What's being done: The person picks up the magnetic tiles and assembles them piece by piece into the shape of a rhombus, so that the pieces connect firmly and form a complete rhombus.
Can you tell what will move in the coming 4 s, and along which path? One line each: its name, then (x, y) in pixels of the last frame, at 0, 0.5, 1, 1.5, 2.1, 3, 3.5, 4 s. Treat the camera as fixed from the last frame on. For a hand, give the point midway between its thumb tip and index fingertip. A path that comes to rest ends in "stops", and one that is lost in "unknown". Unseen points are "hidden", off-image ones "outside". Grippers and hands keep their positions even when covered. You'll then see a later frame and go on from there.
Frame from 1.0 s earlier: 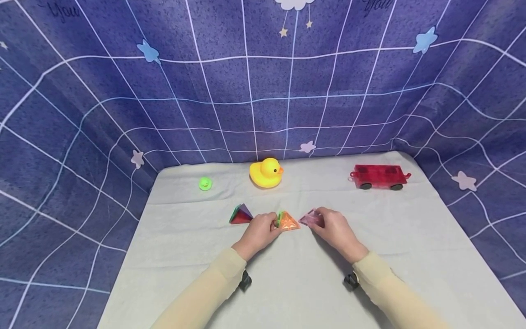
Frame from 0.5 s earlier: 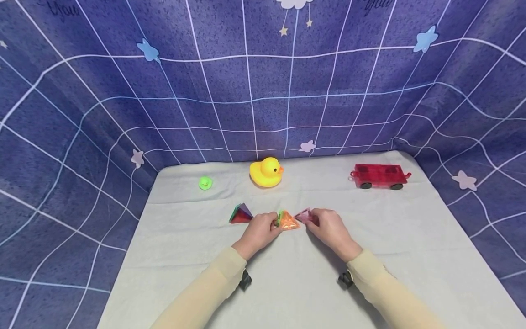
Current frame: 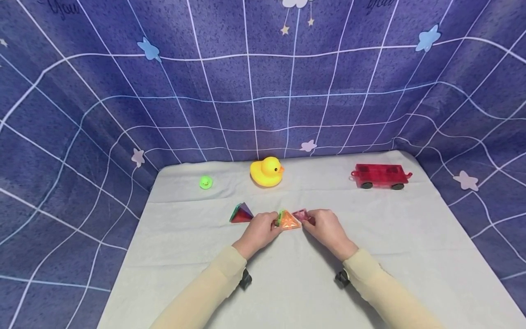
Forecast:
right hand: (301, 223) (297, 222) (294, 222) stops

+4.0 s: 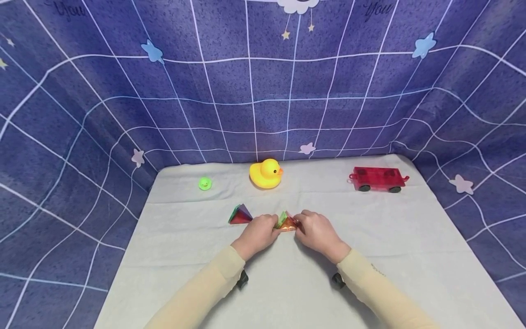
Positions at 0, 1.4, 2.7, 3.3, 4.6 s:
red, green and purple magnetic tile pyramid: (241, 215) (241, 215) (244, 219) (245, 218) (259, 221)
left hand: (272, 230) (230, 207) (234, 218) (235, 217) (250, 220)
right hand: (291, 224) (282, 216) (296, 222) (293, 220) (282, 220)

